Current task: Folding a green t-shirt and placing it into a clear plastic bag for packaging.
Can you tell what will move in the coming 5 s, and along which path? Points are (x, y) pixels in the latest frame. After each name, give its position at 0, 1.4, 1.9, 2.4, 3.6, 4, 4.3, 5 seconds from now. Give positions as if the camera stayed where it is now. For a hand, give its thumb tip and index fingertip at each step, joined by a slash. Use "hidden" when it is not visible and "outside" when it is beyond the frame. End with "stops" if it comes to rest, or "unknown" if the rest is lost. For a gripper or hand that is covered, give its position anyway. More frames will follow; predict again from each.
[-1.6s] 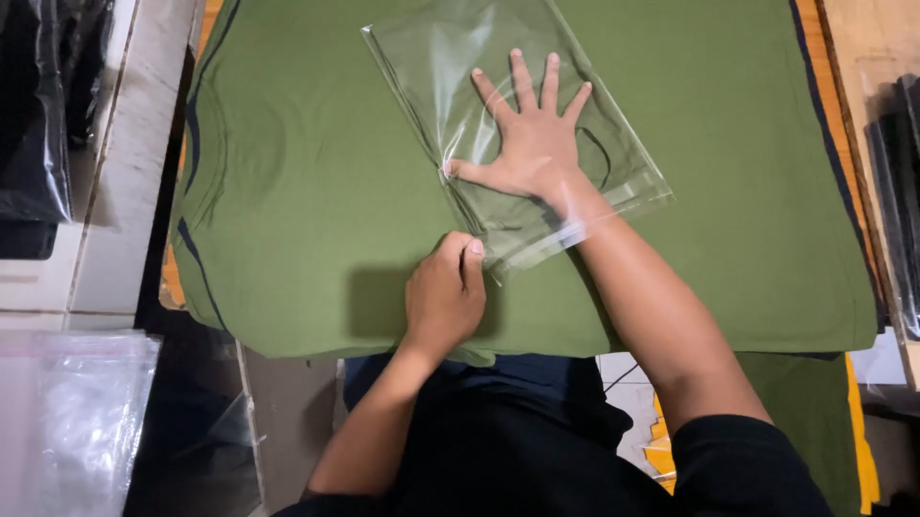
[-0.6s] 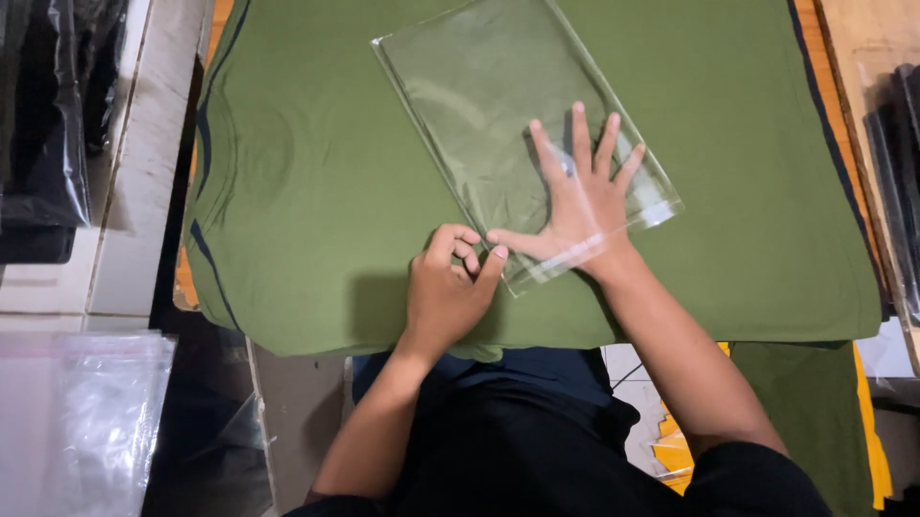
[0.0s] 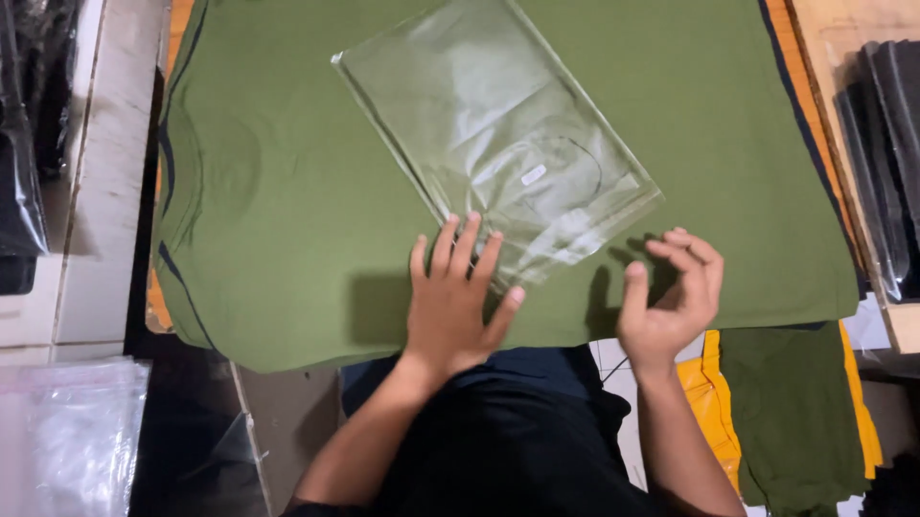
folded green t-shirt in clear plastic bag: (497, 139) (585, 203) (597, 191) (620, 192) outside outside outside outside
left hand: (518, 291)/(500, 233) (508, 270)/(501, 216) (483, 241)/(471, 199) (524, 94)/(507, 103) outside/(828, 11) (899, 70)/(845, 29) (888, 64)/(832, 24) (616, 164)/(615, 110)
right hand: (635, 262)/(651, 244) (594, 242)/(614, 184) (683, 277)/(698, 266) (722, 303)/(711, 300) outside outside outside (688, 243)/(740, 194)

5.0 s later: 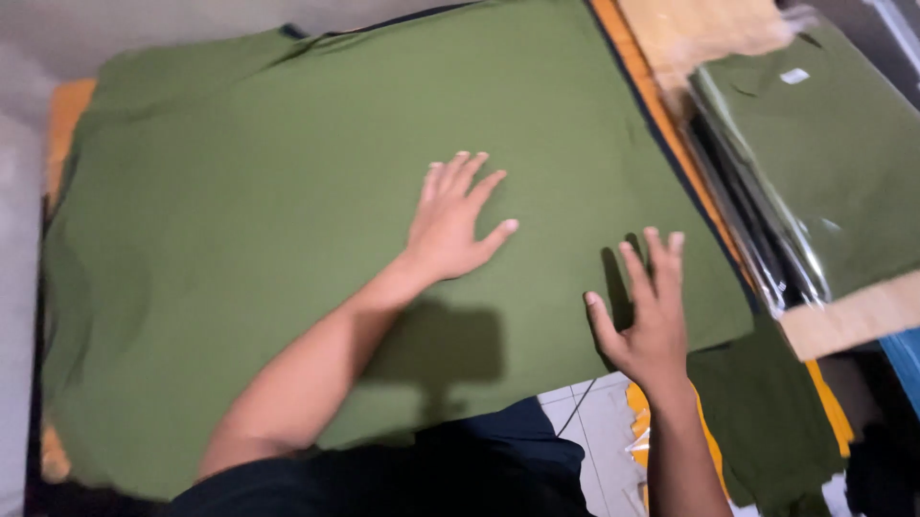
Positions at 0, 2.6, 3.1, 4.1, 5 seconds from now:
green t-shirt: (381, 230) (381, 230) (381, 230) (381, 230) (412, 211)
left hand: (511, 227)/(501, 177) (150, 111)/(105, 88) (180, 117)/(176, 100) (125, 421)/(85, 415) (129, 453)/(150, 455)

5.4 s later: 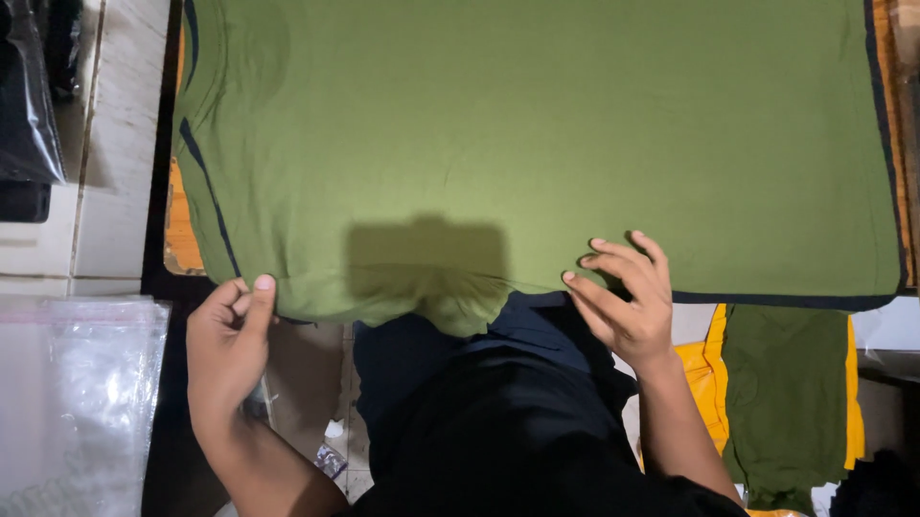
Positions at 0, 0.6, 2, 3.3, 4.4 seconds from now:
green t-shirt: (529, 108) (529, 105) (528, 100) (523, 84) (518, 74)
left hand: (258, 290)/(269, 305) (285, 294)/(247, 338) (241, 310)/(247, 298) (287, 239)/(308, 199) (233, 154)/(215, 188)
right hand: (570, 283)/(569, 281) (583, 265)/(583, 268) (714, 293)/(714, 285) (858, 163)/(858, 153) (855, 150)/(864, 145)

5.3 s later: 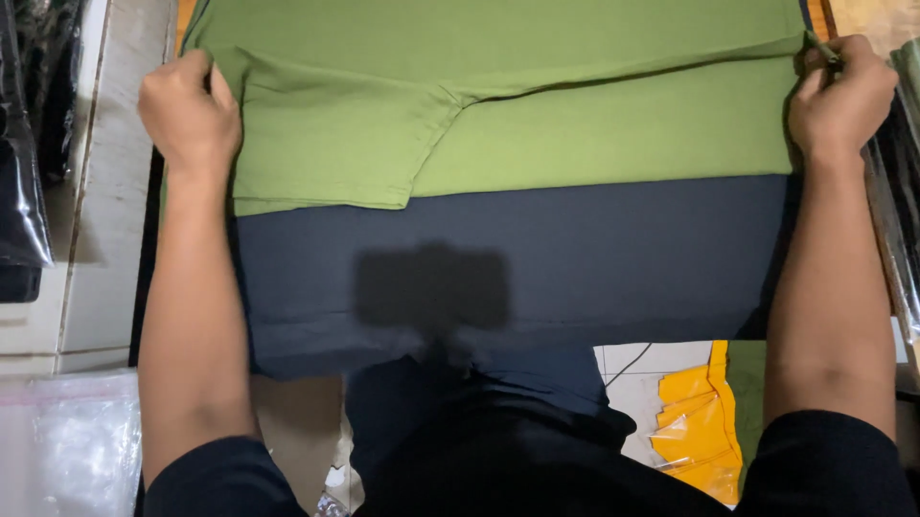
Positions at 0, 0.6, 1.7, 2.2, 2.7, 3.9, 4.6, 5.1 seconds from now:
green t-shirt: (503, 79) (502, 74) (499, 85) (505, 79) (506, 66) (512, 58) (504, 60) (511, 52)
left hand: (201, 83)/(192, 103) (213, 127)/(195, 130) (199, 160)/(180, 164) (262, 157)/(249, 155) (286, 133)/(262, 125) (254, 60)/(254, 48) (255, 63)/(246, 49) (255, 54)/(250, 42)
right hand: (826, 55)/(825, 54) (819, 94)/(850, 78) (843, 113)/(849, 102) (718, 111)/(722, 101) (639, 138)/(639, 113) (452, 109)/(448, 100) (447, 95)/(439, 91) (453, 79)/(445, 71)

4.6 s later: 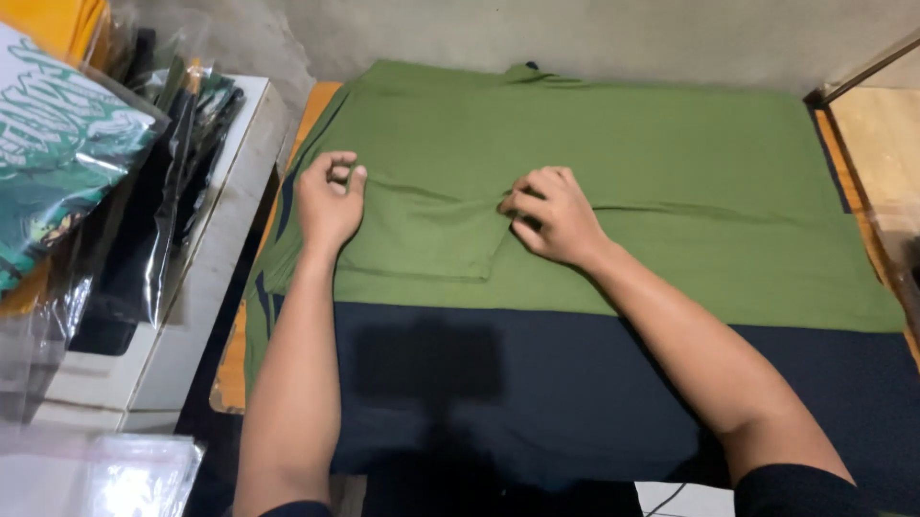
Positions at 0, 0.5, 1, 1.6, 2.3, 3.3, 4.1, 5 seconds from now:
green t-shirt: (568, 194) (574, 188) (578, 192) (580, 196) (561, 198) (539, 186) (553, 181) (561, 204)
left hand: (357, 173)/(353, 162) (359, 167)/(358, 158) (436, 184)/(431, 178) (474, 227)/(433, 174) (373, 183)/(354, 154) (160, 158)/(168, 147) (426, 200)/(409, 166) (368, 97)/(348, 94)
right hand: (515, 216)/(509, 212) (521, 203)/(516, 196) (521, 202)/(524, 178) (718, 213)/(732, 184) (811, 181)/(810, 174) (792, 167)/(810, 207) (817, 169)/(836, 197) (760, 106)/(756, 106)

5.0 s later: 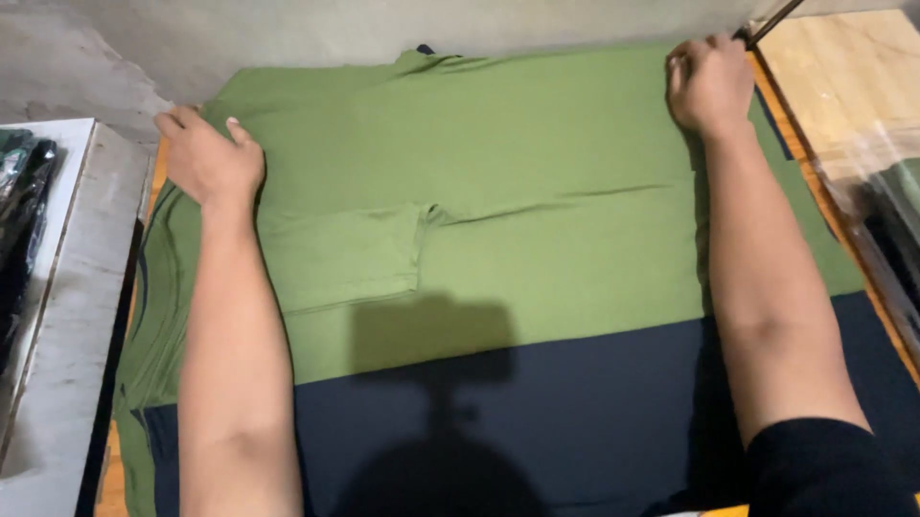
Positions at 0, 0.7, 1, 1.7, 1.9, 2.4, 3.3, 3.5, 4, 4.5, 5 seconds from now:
green t-shirt: (489, 201) (484, 194) (483, 197) (484, 193) (483, 190) (479, 181) (467, 174) (468, 174) (477, 177) (477, 181) (478, 185)
left hand: (229, 123)/(200, 124) (230, 110)/(216, 95) (232, 92)/(215, 99) (213, 85)/(210, 85) (203, 80)/(205, 84) (184, 81)/(181, 80) (147, 60)/(139, 57) (147, 56)/(129, 45) (216, 87)/(219, 80) (213, 90)/(214, 93) (226, 102)/(229, 104)
right hand: (676, 62)/(673, 62) (683, 42)/(676, 37) (682, 43)/(670, 23) (696, 32)/(699, 25) (714, 26)/(719, 20) (759, 20)/(754, 16) (781, 44)/(787, 36) (782, 51)/(785, 40) (723, 52)/(733, 46) stops

